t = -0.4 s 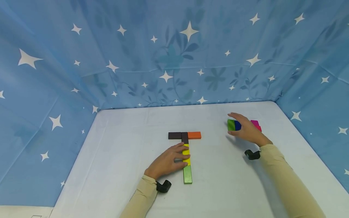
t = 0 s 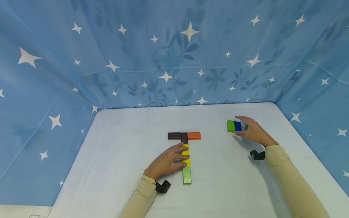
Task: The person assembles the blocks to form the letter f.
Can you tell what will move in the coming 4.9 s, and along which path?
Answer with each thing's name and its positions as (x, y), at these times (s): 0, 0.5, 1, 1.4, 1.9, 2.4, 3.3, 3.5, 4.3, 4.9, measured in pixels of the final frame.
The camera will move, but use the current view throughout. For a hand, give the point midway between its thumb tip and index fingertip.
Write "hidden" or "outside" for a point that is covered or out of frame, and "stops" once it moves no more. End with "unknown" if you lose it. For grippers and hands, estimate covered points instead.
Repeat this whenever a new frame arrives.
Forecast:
long green block: (231, 126) (231, 126) (228, 125) (222, 122) (211, 118) (200, 119) (184, 125) stops
right hand: (238, 125) (235, 127) (233, 126) (226, 122) (215, 119) (203, 120) (186, 127) stops

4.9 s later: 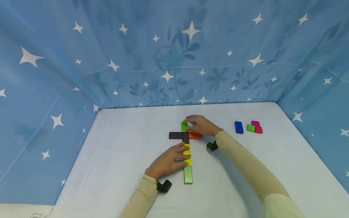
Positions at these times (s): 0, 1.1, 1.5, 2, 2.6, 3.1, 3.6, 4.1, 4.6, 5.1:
blue rectangular block: (239, 127) (239, 127) (239, 127) (239, 127) (234, 125) (223, 122) (211, 115) (198, 113) (190, 114) (187, 115)
right hand: (188, 126) (223, 121) (235, 123) (242, 128) (237, 125) (227, 122) (213, 116) (199, 114) (190, 115) (188, 115)

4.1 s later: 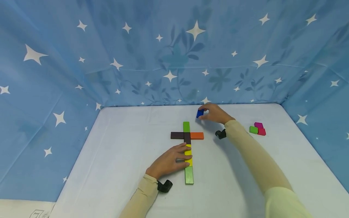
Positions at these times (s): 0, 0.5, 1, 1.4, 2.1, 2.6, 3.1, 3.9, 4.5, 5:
blue rectangular block: (200, 113) (192, 115) (190, 115) stops
right hand: (201, 114) (192, 115) (190, 115) (188, 115) (187, 116) (187, 116) (187, 115) (201, 110) (221, 114) (242, 121)

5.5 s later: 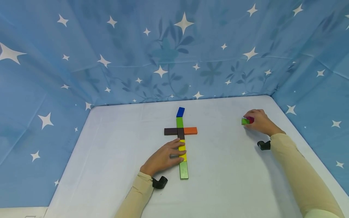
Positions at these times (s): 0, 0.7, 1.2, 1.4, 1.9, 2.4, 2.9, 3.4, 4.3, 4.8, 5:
small green square block: (245, 122) (233, 115) (213, 108) (207, 106) (195, 105) (188, 106) stops
right hand: (248, 122) (235, 116) (215, 109) (209, 107) (197, 106) (189, 108) (188, 108) (187, 108) (186, 107) (186, 106) (189, 105)

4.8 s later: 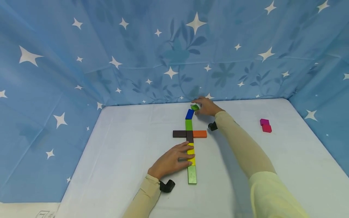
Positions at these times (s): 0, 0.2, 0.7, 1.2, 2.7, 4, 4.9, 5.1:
small red square block: (267, 128) (267, 128) (267, 128) (267, 128) (270, 120) (217, 109) (204, 106) (202, 106)
right hand: (196, 108) (199, 107) (220, 106) (246, 113) (272, 121) (220, 109) (205, 107) (204, 107)

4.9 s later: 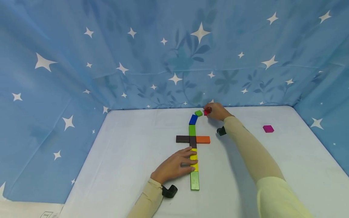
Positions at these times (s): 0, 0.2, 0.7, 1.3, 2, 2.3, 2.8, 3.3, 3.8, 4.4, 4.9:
small magenta square block: (268, 128) (268, 128) (268, 128) (268, 128) (268, 128) (268, 128) (268, 128) (268, 128) (267, 128) (262, 129) (260, 129)
right hand: (208, 113) (207, 113) (206, 112) (206, 112) (215, 110) (228, 113) (246, 117) (260, 122) (270, 129) (262, 130) (263, 131)

